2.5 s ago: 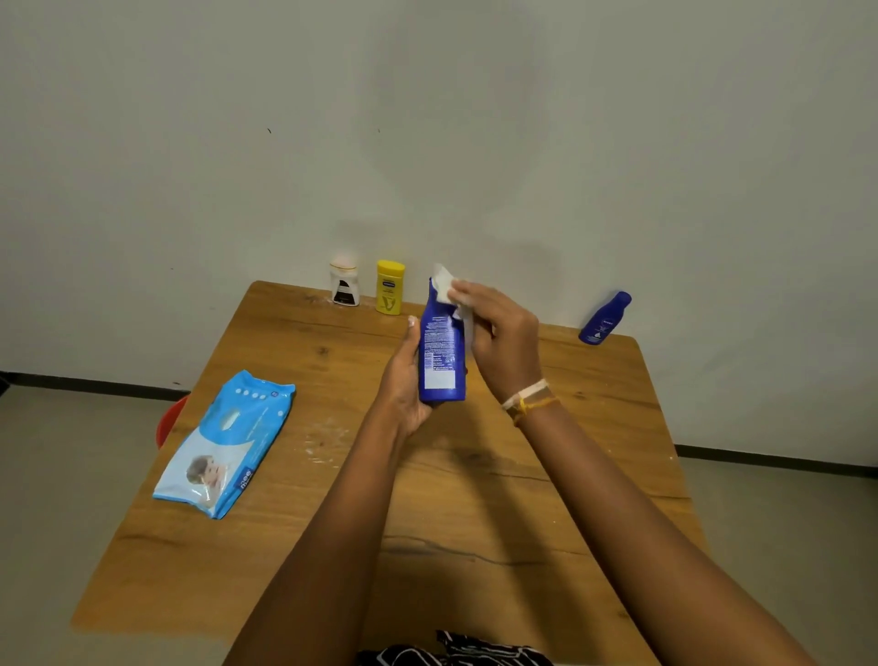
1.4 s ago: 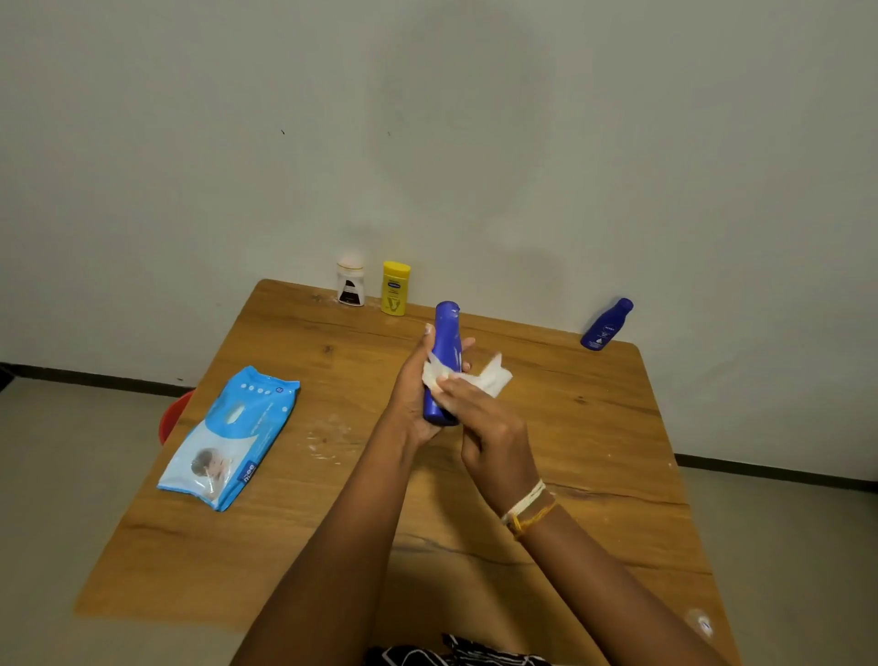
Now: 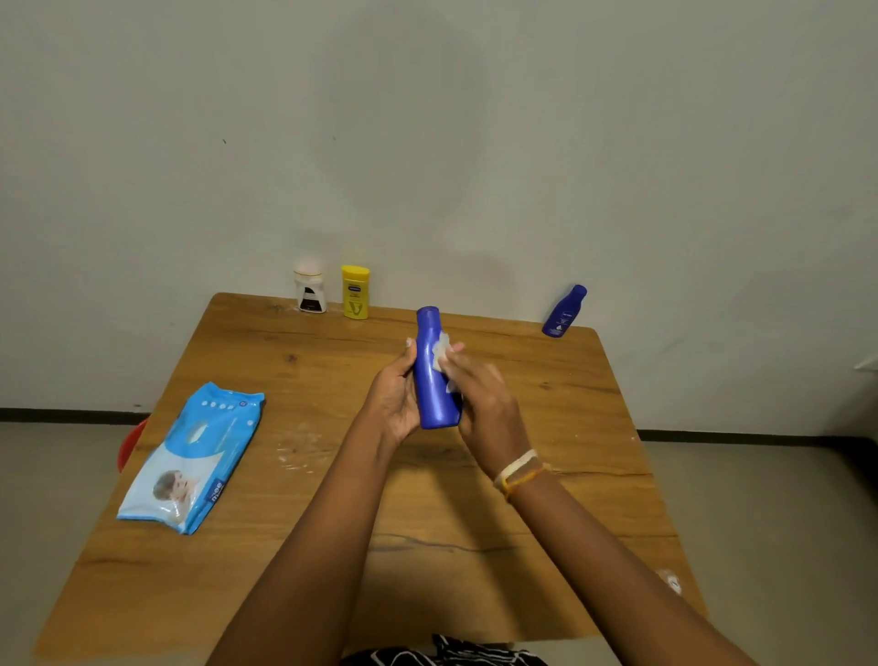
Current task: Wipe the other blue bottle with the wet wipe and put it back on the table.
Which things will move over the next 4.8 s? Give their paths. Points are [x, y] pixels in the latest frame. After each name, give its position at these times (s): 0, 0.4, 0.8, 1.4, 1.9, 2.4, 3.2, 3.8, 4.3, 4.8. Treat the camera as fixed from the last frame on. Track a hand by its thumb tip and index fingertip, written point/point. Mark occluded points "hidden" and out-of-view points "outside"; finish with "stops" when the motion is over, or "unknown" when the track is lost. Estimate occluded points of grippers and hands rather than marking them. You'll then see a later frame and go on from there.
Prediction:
blue lotion bottle: [434, 372] [432, 374] [421, 369] [444, 374] [445, 367] [438, 369] [446, 347] [441, 352] [435, 339] [420, 344]
white wet wipe: [442, 353] [463, 356] [430, 406] [445, 300] [451, 295] [461, 332] [468, 336] [479, 335] [442, 291] [436, 378]
left hand: [414, 340]/[449, 346] [414, 344]/[441, 353] [395, 339]/[431, 345] [440, 338]/[453, 329] [441, 330]/[453, 319] [428, 333]/[445, 344] [459, 342]/[440, 343] [428, 327]/[459, 348] [419, 320]/[452, 327] [401, 315]/[438, 329]
right hand: [461, 390]/[445, 359] [486, 368]/[466, 344] [458, 421]/[434, 410] [452, 325]/[450, 308] [450, 308]/[450, 302] [452, 313]/[452, 309] [466, 309]/[466, 310] [476, 302]/[462, 305] [449, 313]/[447, 292] [441, 403]/[434, 390]

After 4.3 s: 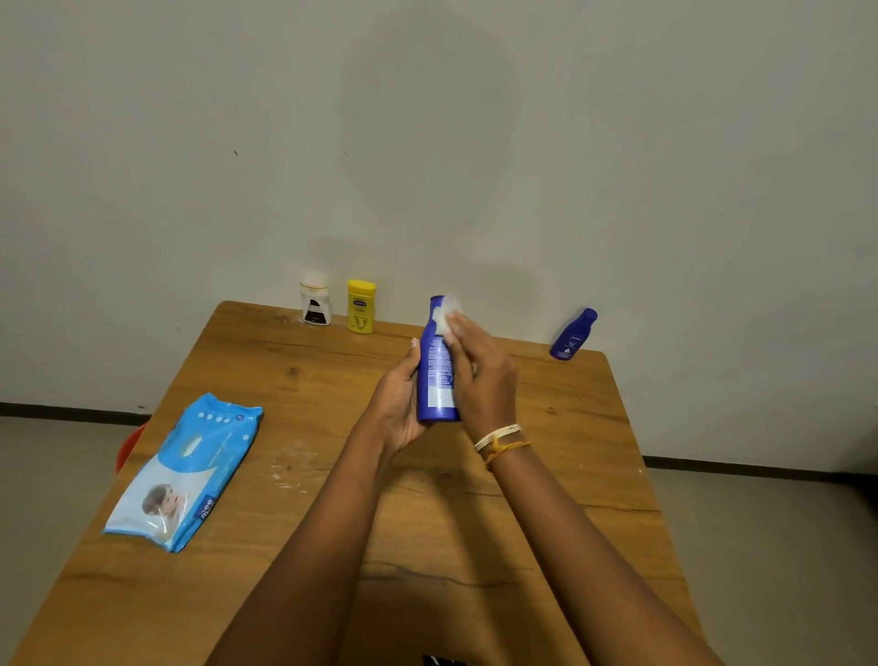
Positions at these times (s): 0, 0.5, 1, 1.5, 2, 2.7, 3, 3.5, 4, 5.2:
blue lotion bottle: [438, 364] [422, 369] [417, 362] [432, 368] [436, 368] [423, 383] [426, 390] [442, 389] [442, 375] [435, 370]
white wet wipe: [446, 316] [436, 407] [427, 391] [439, 334] [460, 383] [470, 416] [461, 401] [485, 402] [459, 438] [461, 352]
left hand: [421, 344]/[456, 352] [403, 338]/[442, 353] [405, 334]/[437, 352] [425, 336]/[452, 355] [431, 334]/[464, 345] [381, 355]/[440, 360] [408, 362]/[459, 377] [424, 364]/[458, 379] [435, 346]/[464, 364] [450, 391]/[460, 377]
right hand: [453, 339]/[451, 317] [439, 434]/[433, 420] [432, 427]/[419, 395] [449, 360]/[434, 330] [480, 381]/[464, 352] [485, 411]/[490, 381] [469, 422]/[464, 390] [502, 414]/[496, 384] [479, 427]/[469, 407] [469, 362]/[463, 332]

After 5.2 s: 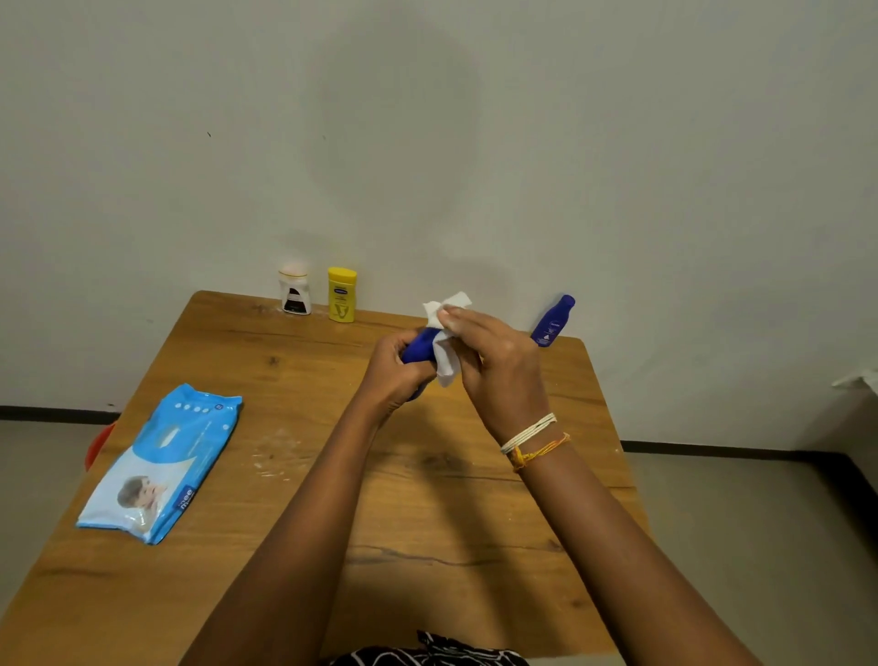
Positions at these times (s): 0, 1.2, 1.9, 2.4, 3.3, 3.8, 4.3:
blue lotion bottle: [418, 350] [442, 357] [444, 354] [442, 369] [454, 351] [451, 355] [453, 338]
white wet wipe: [444, 330] [454, 331] [471, 339] [470, 351] [482, 339] [471, 346] [480, 322]
left hand: [434, 371]/[443, 356] [461, 368]/[466, 333] [464, 375]/[440, 322] [476, 390]/[444, 329] [481, 363]/[450, 308] [457, 356]/[435, 315] [454, 330]/[451, 309]
right hand: [452, 339]/[446, 310] [462, 324]/[455, 300] [471, 330]/[479, 315] [477, 327]/[483, 323] [485, 324]/[479, 316] [461, 348]/[473, 319] [480, 321]/[479, 294]

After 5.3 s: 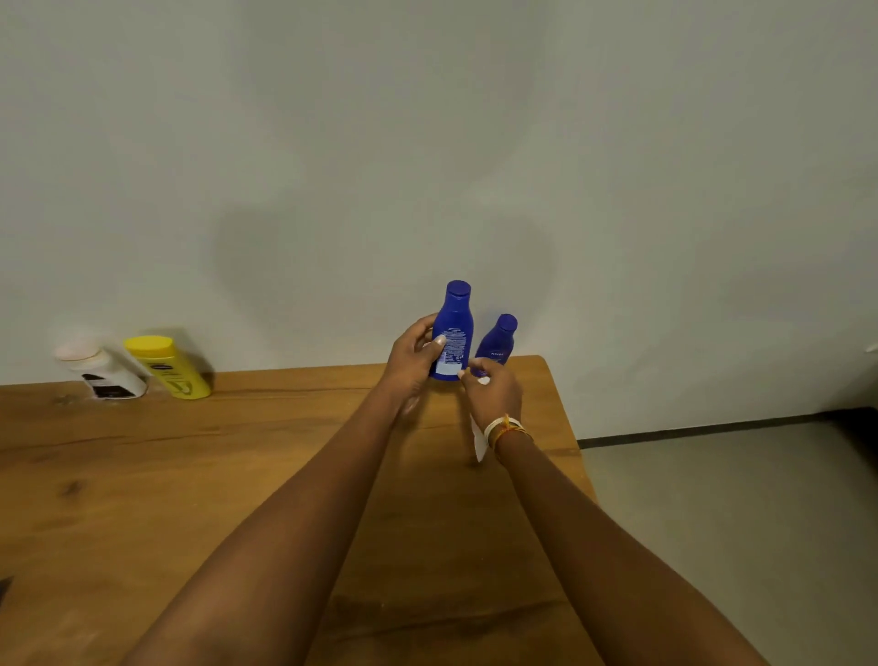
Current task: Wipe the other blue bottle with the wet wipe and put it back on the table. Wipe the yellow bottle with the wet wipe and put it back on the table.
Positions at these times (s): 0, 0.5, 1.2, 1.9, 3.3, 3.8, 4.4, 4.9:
white wet wipe: [479, 434] [467, 437] [465, 431] [457, 425] [207, 438] [190, 428] [6, 409] outside
yellow lotion bottle: [169, 367] [169, 367] [169, 367] [169, 367] [169, 364] [159, 400] [42, 525] outside
left hand: [447, 335]/[441, 318] [446, 357]/[441, 338] [445, 358]/[436, 345] [438, 365]/[427, 352] [185, 377]/[167, 361] [168, 396]/[174, 385] [32, 466]/[104, 464] outside/[19, 569]
right hand: [462, 369]/[474, 359] [458, 371]/[473, 363] [454, 368]/[472, 361] [461, 375]/[472, 381] [216, 427]/[223, 412] [196, 415]/[210, 399] [57, 481]/[7, 427] outside

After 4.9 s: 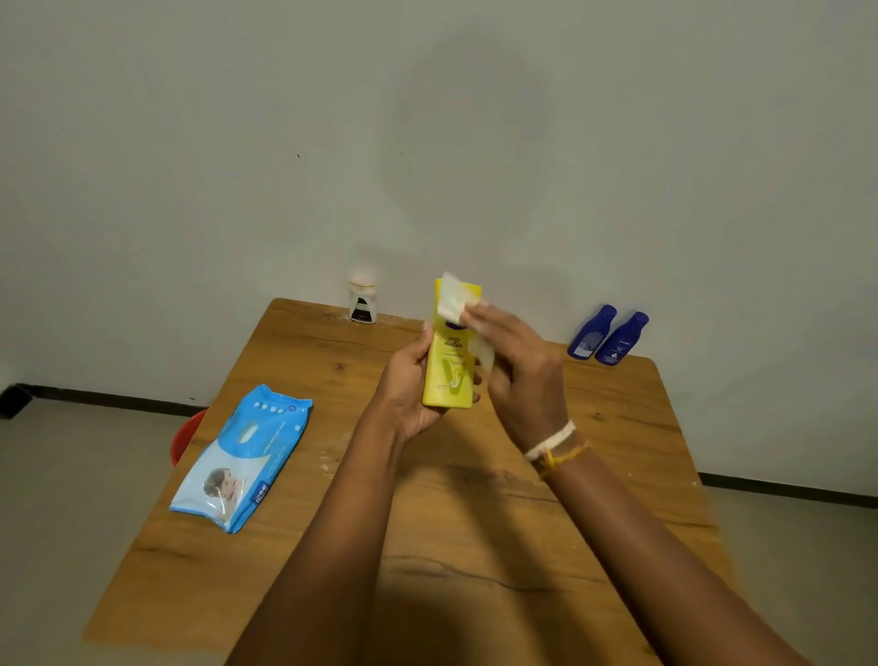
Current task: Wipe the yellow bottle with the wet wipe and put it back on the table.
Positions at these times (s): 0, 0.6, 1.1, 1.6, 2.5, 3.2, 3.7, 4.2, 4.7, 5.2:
white wet wipe: [458, 303] [445, 288] [423, 353] [411, 367] [397, 386] [396, 383] [395, 385] [369, 369] [395, 303] [410, 354]
yellow lotion bottle: [453, 345] [437, 328] [416, 336] [420, 332] [406, 360] [390, 347] [385, 357] [385, 370] [397, 366] [393, 362]
left hand: [431, 326]/[470, 334] [411, 312]/[452, 320] [397, 318]/[437, 327] [396, 317]/[428, 323] [385, 321]/[434, 330] [365, 312]/[415, 308] [360, 319]/[408, 329] [372, 328]/[397, 356] [386, 322]/[421, 332] [373, 324]/[416, 335]
right hand: [494, 349]/[468, 312] [485, 336]/[456, 299] [455, 386]/[431, 352] [450, 410]/[420, 383] [434, 413]/[393, 396] [445, 399]/[411, 383] [437, 397]/[409, 387] [406, 402]/[376, 380] [430, 323]/[406, 300] [450, 368]/[421, 345]

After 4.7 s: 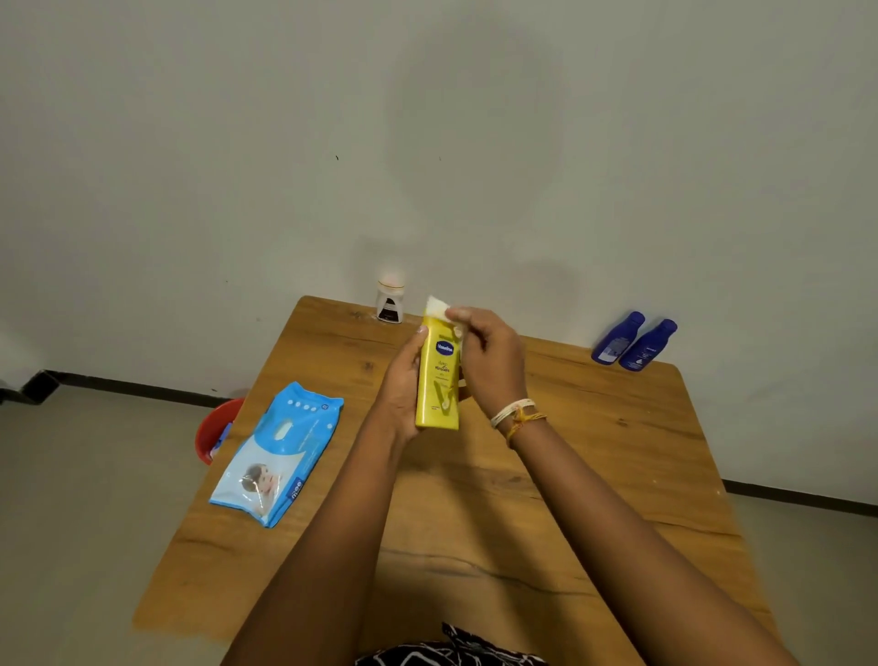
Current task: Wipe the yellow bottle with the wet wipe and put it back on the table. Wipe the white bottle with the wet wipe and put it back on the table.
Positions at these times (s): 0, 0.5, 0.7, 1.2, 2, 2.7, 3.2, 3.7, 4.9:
white wet wipe: [440, 310] [457, 363] [426, 296] [447, 310] [461, 338] [446, 323] [446, 330] [435, 348] [418, 310]
yellow lotion bottle: [440, 372] [434, 368] [439, 373] [440, 373] [432, 318] [437, 289] stops
left hand: [429, 328]/[462, 339] [417, 330]/[457, 341] [434, 337]/[462, 348] [432, 336]/[463, 345] [420, 305]/[430, 311] [425, 301]/[421, 290] [424, 307]/[417, 297] [411, 317]/[402, 310] [398, 295]/[393, 291]
right hand: [474, 331]/[451, 308] [496, 377]/[469, 354] [465, 325]/[442, 296] [463, 321]/[463, 310] [439, 336]/[443, 322] [441, 308]/[447, 304] [439, 316]/[448, 311] [432, 328]/[438, 332] [430, 295]/[422, 281]

